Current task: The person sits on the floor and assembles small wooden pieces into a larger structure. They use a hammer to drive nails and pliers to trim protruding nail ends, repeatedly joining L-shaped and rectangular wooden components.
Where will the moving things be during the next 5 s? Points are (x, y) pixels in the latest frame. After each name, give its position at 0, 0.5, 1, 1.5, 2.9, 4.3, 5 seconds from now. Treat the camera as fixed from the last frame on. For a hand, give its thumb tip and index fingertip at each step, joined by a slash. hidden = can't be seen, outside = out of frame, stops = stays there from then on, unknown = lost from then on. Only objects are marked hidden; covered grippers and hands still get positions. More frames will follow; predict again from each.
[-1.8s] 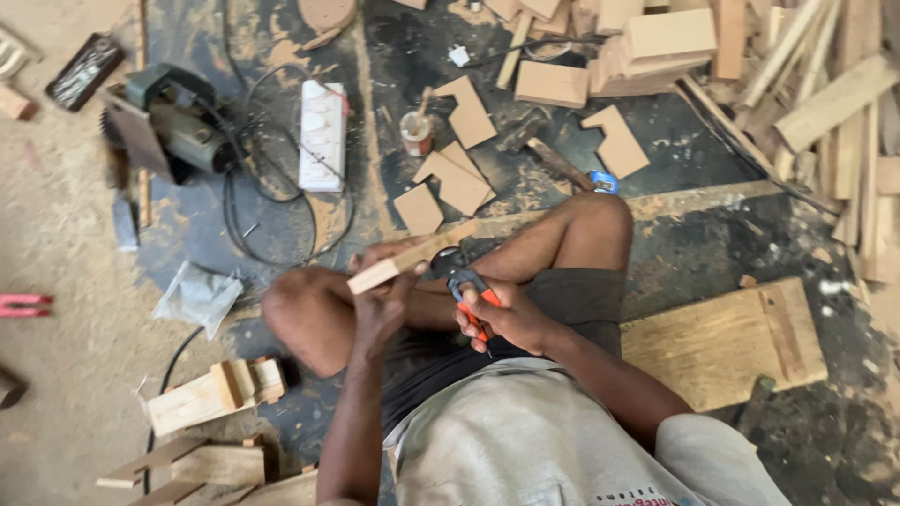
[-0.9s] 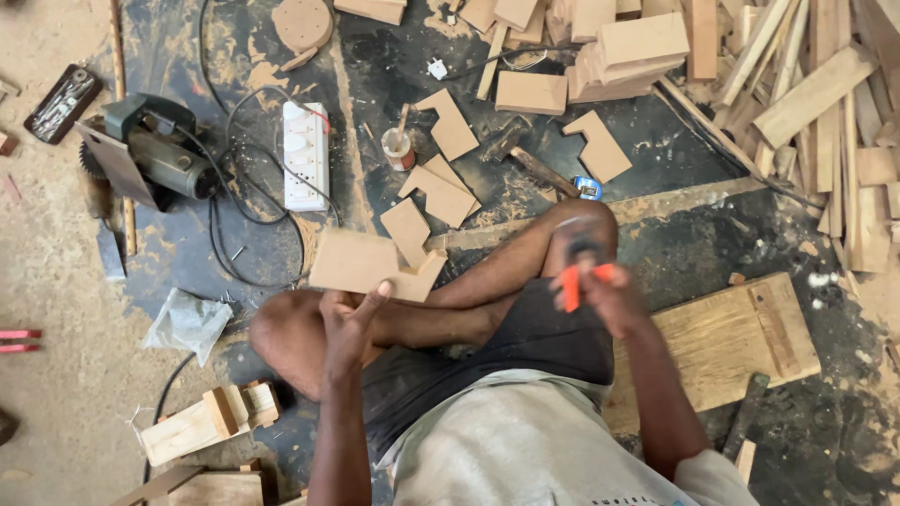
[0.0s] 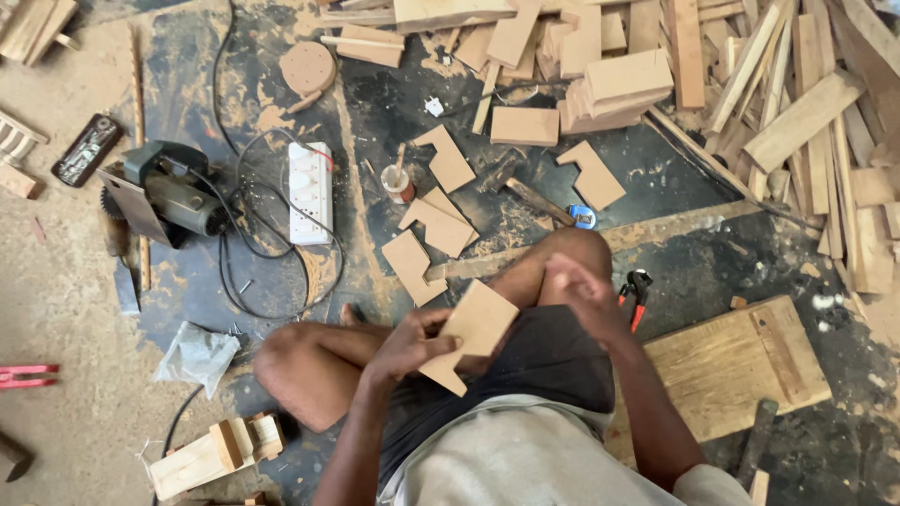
notched L-shaped wooden piece: (471, 330) (471, 310) (451, 290) (465, 299) (504, 216) stops
notched L-shaped wooden piece: (442, 222) (442, 222) (442, 222) (442, 222) (441, 224) (441, 283) (443, 291)
left hand: (457, 343)/(467, 327) (443, 324)/(444, 305) (433, 288)/(421, 263) (461, 341)/(450, 289) (451, 293)/(398, 276) (466, 325)/(415, 231) (469, 335)/(410, 240)
right hand: (560, 281)/(556, 259) (508, 303)/(504, 288) (474, 328)/(480, 249) (474, 356)/(472, 293) (454, 256)/(477, 198) (476, 307)/(450, 293) (475, 304)/(447, 307)

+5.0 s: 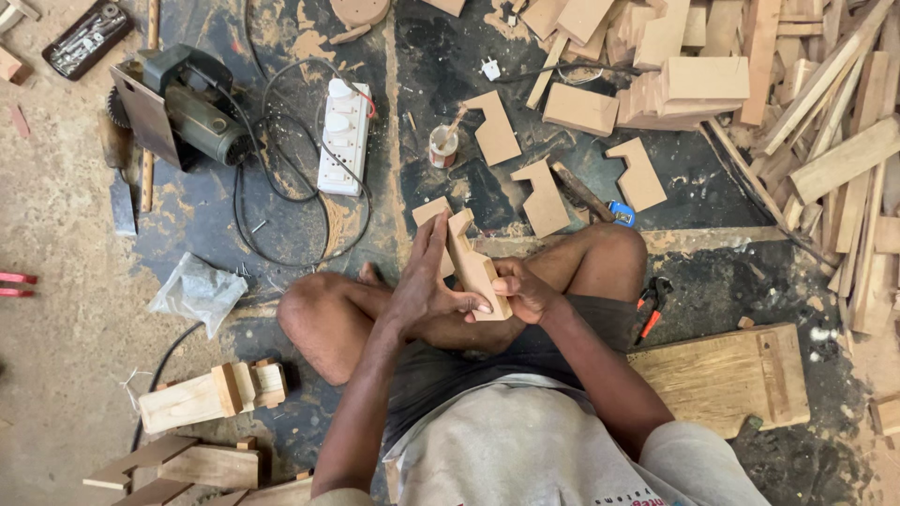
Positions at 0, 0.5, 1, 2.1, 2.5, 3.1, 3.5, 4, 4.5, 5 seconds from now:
notched L-shaped wooden piece: (477, 267) (469, 280) (469, 275) (275, 230) stops
notched L-shaped wooden piece: (429, 216) (429, 216) (429, 216) (429, 216) (429, 216) (433, 229) (437, 264) (440, 294) (445, 300) (445, 276)
left hand: (487, 313)/(442, 207) (474, 302)/(432, 217) (486, 293)/(433, 222) (285, 230)/(281, 219) (284, 238)/(275, 234) (272, 259)/(258, 253) (455, 327)/(393, 229) (467, 369)/(435, 246) (468, 363)/(436, 253) (477, 344)/(427, 257)
right hand: (499, 284)/(464, 281) (485, 309)/(457, 265) (487, 305)/(476, 255) (521, 263)/(529, 242) (515, 265)/(525, 248) (432, 251)/(464, 207) (454, 267)/(441, 250) (465, 291)/(442, 273) (464, 296)/(435, 281) (459, 275)/(444, 249)

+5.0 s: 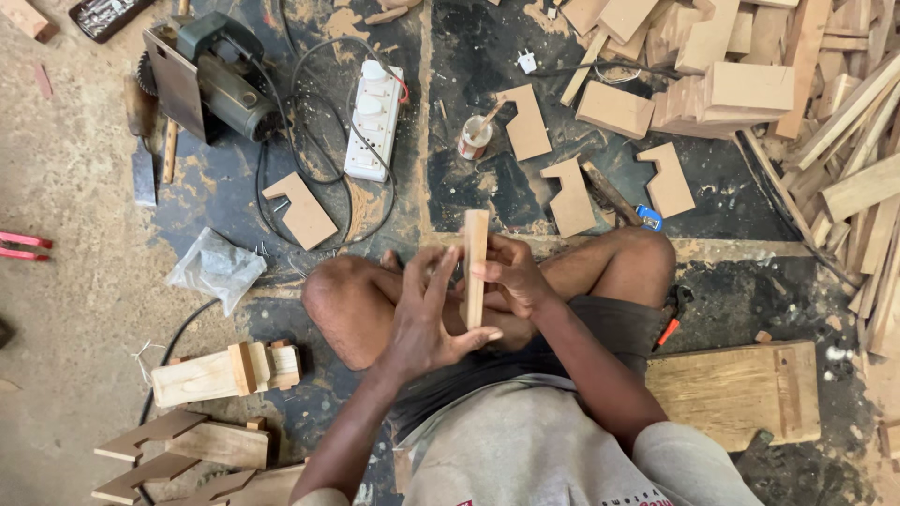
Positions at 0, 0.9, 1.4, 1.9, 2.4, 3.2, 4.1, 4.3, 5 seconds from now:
notched L-shaped wooden piece: (570, 197) (570, 197) (570, 197) (570, 192) (488, 221) (311, 204) stops
notched L-shaped wooden piece: (475, 268) (230, 214) (244, 225) stops
notched L-shaped wooden piece: (667, 180) (667, 180) (667, 180) (667, 180) (667, 180) (667, 180) (655, 175) (661, 171) (537, 202)
left hand: (495, 339)/(451, 248) (245, 226)/(227, 227) (254, 241)/(249, 244) (249, 267)/(230, 266) (456, 266)/(431, 245) (294, 197)/(305, 192) (257, 252)/(240, 251) (259, 254)/(243, 248) (299, 252)/(282, 234)
right hand: (480, 268)/(464, 241) (530, 253)/(540, 234) (542, 228)/(564, 207) (548, 229)/(583, 211) (493, 264)/(520, 214) (532, 237)/(551, 214) (623, 205)/(660, 170) (630, 201)/(665, 171) (541, 234)/(554, 189)

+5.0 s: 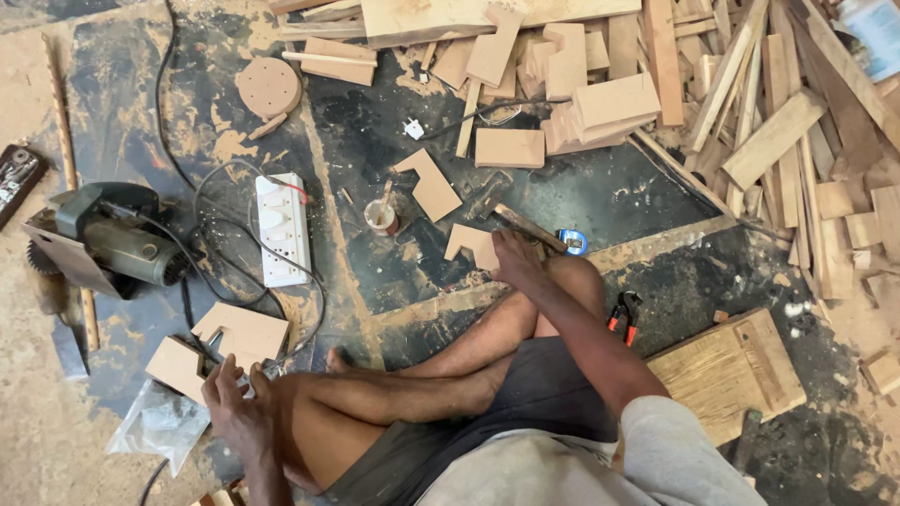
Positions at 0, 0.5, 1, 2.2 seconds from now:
notched L-shaped wooden piece: (474, 246) (473, 239) (571, 192) (600, 196)
left hand: (254, 369)/(230, 358) (255, 369)/(232, 359) (253, 372)/(229, 362) (279, 389)/(254, 392)
right hand: (490, 271)/(489, 226) (486, 271)/(495, 216) (558, 223)/(592, 185) (532, 242)/(538, 211)

